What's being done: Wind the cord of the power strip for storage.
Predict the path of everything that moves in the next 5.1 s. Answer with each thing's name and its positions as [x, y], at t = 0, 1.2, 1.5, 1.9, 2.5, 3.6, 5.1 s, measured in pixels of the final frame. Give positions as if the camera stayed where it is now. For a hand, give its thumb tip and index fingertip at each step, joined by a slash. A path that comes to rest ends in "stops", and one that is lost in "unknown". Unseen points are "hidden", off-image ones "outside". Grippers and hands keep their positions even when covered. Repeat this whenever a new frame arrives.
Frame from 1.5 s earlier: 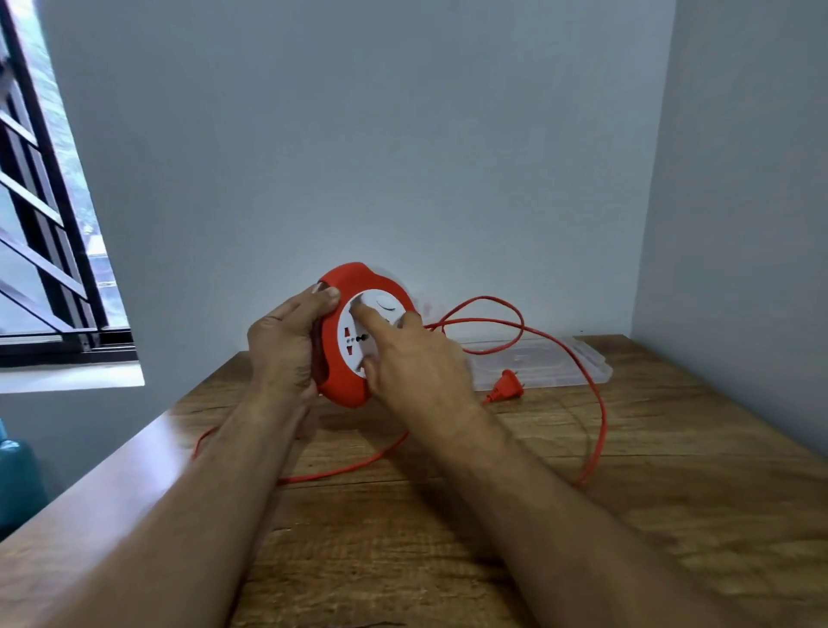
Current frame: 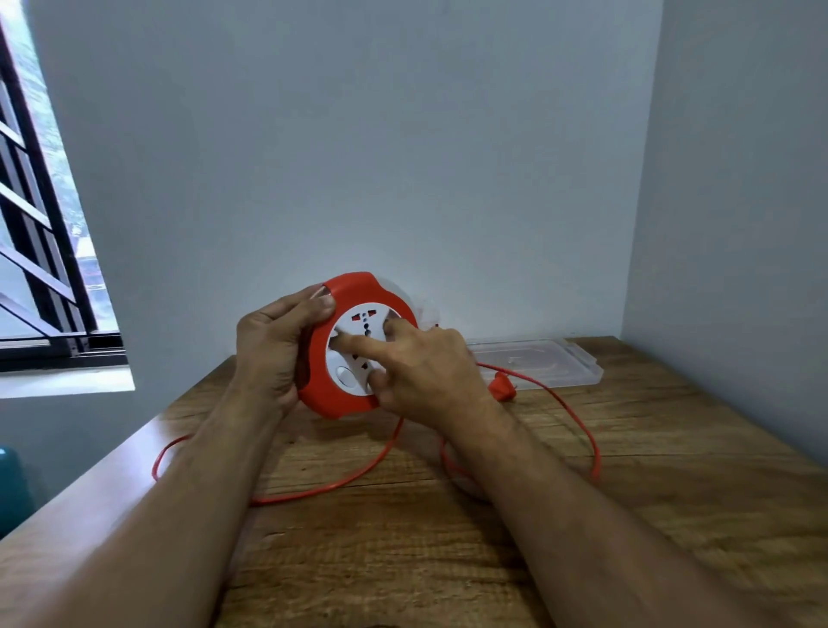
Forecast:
red and white round power strip reel with cord: [358, 344] [360, 325] [335, 311] [345, 319] [289, 294] [373, 334] [353, 337]
left hand: [333, 302]/[332, 290] [315, 296]/[317, 279] [283, 287]/[299, 271] [286, 293]/[320, 272] [229, 286]/[266, 258] [352, 307]/[342, 283] [341, 305]/[334, 282]
right hand: [366, 374]/[339, 332] [482, 334]/[468, 350] [503, 314]/[517, 317] [421, 365]/[422, 344] [536, 331]/[542, 340] [371, 303]/[379, 333] [370, 368]/[345, 328]

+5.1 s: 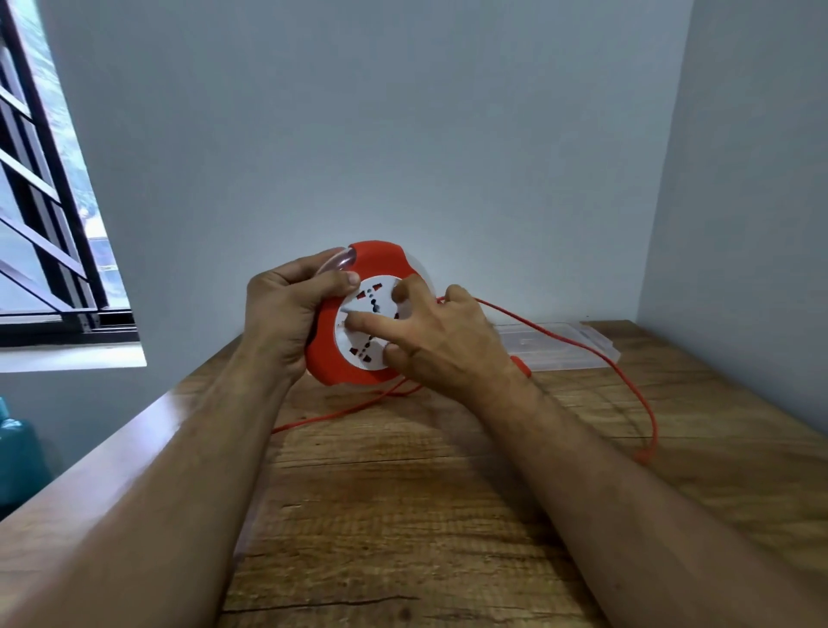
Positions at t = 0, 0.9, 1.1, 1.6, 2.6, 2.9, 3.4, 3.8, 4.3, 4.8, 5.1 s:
red and white round power strip reel with cord: [369, 312] [374, 317] [370, 313] [317, 282] [288, 271] [301, 271] [306, 276] [285, 279] [298, 276] [367, 296] [389, 291]
left hand: [356, 279]/[350, 255] [336, 279]/[342, 258] [324, 274]/[342, 255] [260, 259]/[269, 248] [236, 257]/[240, 251] [250, 258]/[255, 252] [256, 256]/[260, 254] [245, 262]/[243, 266] [245, 257]/[251, 255] [338, 261]/[327, 243] [368, 260]/[349, 232]
right hand: [385, 344]/[360, 303] [445, 315]/[424, 297] [459, 299]/[448, 297] [556, 315]/[527, 306] [503, 322]/[514, 339] [415, 341]/[423, 338] [438, 358]/[442, 359] [452, 335]/[434, 330] [442, 314]/[427, 281] [390, 334]/[350, 297] [379, 265]/[411, 278]

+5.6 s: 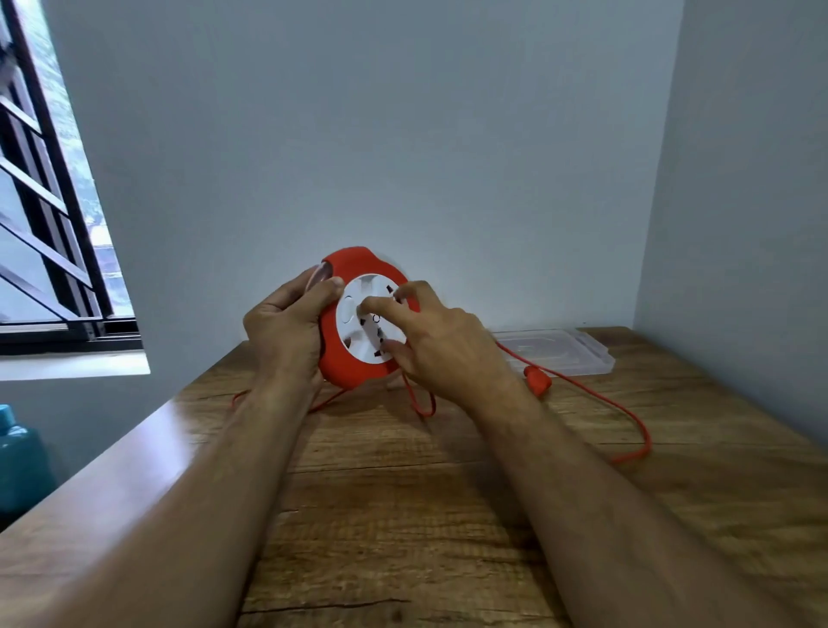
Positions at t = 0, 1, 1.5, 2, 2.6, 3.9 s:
red and white round power strip reel with cord: [366, 317] [386, 309] [365, 306] [343, 308] [367, 318] [369, 330]
left hand: [340, 281]/[328, 265] [363, 277]/[343, 250] [314, 279]/[313, 266] [287, 275]/[300, 267] [325, 282]/[326, 275] [349, 295]/[345, 281]
right hand: [381, 343]/[368, 303] [384, 283]/[382, 310] [432, 315]/[417, 292] [426, 319]/[432, 309] [427, 287]/[431, 264] [393, 359]/[356, 333]

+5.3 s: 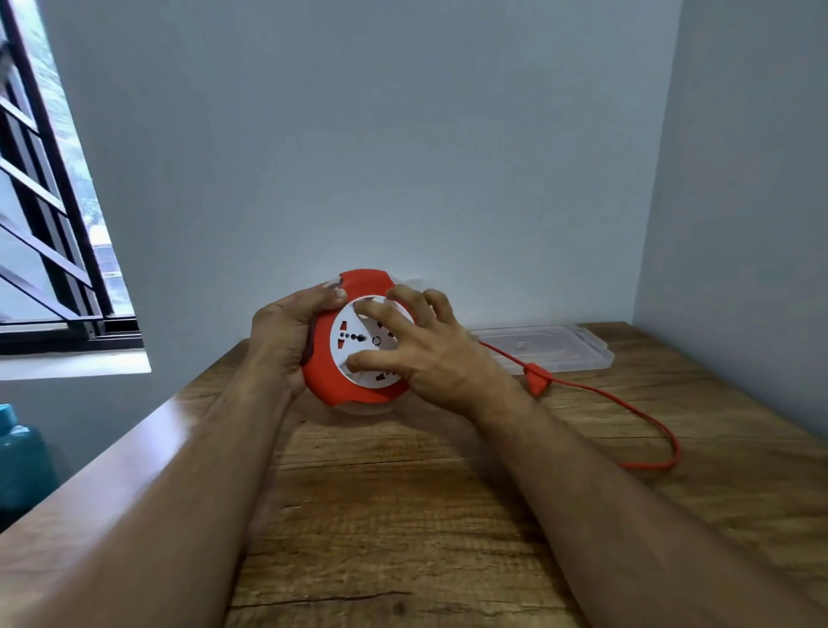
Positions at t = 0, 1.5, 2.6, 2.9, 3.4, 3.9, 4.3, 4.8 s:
red and white round power strip reel with cord: [364, 339] [358, 322] [369, 317] [369, 327] [375, 324] [361, 319] [375, 327] [361, 311]
left hand: [346, 296]/[344, 283] [334, 283]/[323, 270] [342, 281]/[339, 278] [350, 290]/[350, 287] [361, 291]/[355, 274] [329, 288]/[328, 283] [347, 300]/[347, 276] [318, 277]/[330, 271]
right hand: [392, 359]/[357, 351] [384, 360]/[353, 307] [370, 321]/[384, 277] [389, 347]/[344, 320] [372, 353]/[353, 295] [436, 340]/[432, 294] [469, 288]/[457, 285] [480, 299]/[459, 271]

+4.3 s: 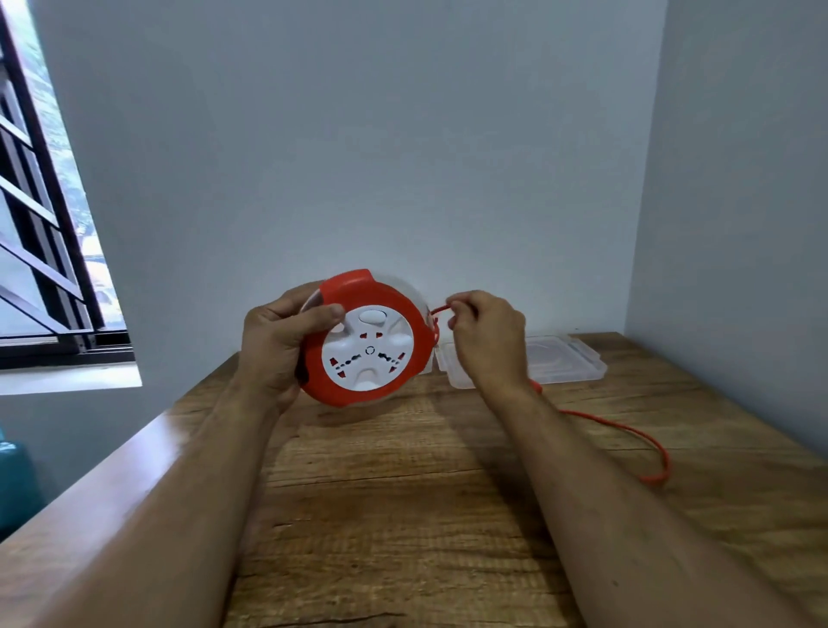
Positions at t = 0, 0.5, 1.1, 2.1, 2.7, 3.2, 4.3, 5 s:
red and white round power strip reel with cord: [367, 341] [354, 324] [364, 331] [360, 340] [380, 340] [366, 342] [376, 340] [370, 344]
left hand: [340, 314]/[340, 290] [311, 291]/[322, 285] [336, 298]/[330, 288] [335, 305]/[334, 300] [359, 308]/[356, 299] [344, 303]/[339, 303] [353, 309]/[350, 303] [349, 308]/[347, 303]
right hand: [462, 301]/[450, 298] [472, 312]/[451, 284] [360, 374]/[339, 307] [396, 370]/[352, 350] [352, 337]/[397, 308] [393, 370]/[358, 341] [392, 347]/[380, 309] [386, 377]/[357, 341]

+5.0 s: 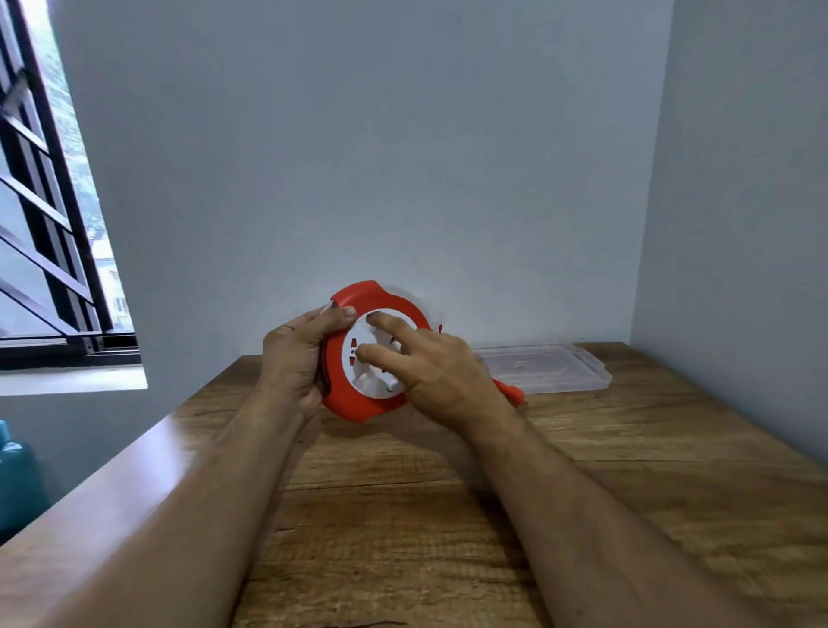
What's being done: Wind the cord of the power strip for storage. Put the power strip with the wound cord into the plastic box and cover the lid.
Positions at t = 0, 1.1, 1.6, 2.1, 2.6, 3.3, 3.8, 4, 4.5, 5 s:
red and white round power strip reel with cord: [374, 351] [393, 334] [377, 355] [388, 357] [400, 424] [397, 444] [365, 416] [350, 310] [359, 295] [374, 324]
clear plastic box with label: hidden hidden hidden hidden [364, 351] [352, 356] [367, 371] stops
left hand: [354, 314]/[352, 309] [358, 306]/[351, 305] [359, 305]/[345, 305] [367, 314]/[359, 313] [391, 370]/[396, 382] [385, 406]/[387, 409] [353, 369]/[376, 360] [324, 268]/[343, 273] [325, 263]/[302, 264] [345, 310]/[320, 335]
right hand: [389, 384]/[362, 348] [383, 354]/[381, 300] [359, 376]/[369, 316] [359, 350]/[402, 318] [434, 331]/[449, 351] [412, 347]/[393, 347] [407, 274]/[401, 305] [481, 190]/[434, 256] [390, 292]/[399, 301] [402, 319]/[406, 292]

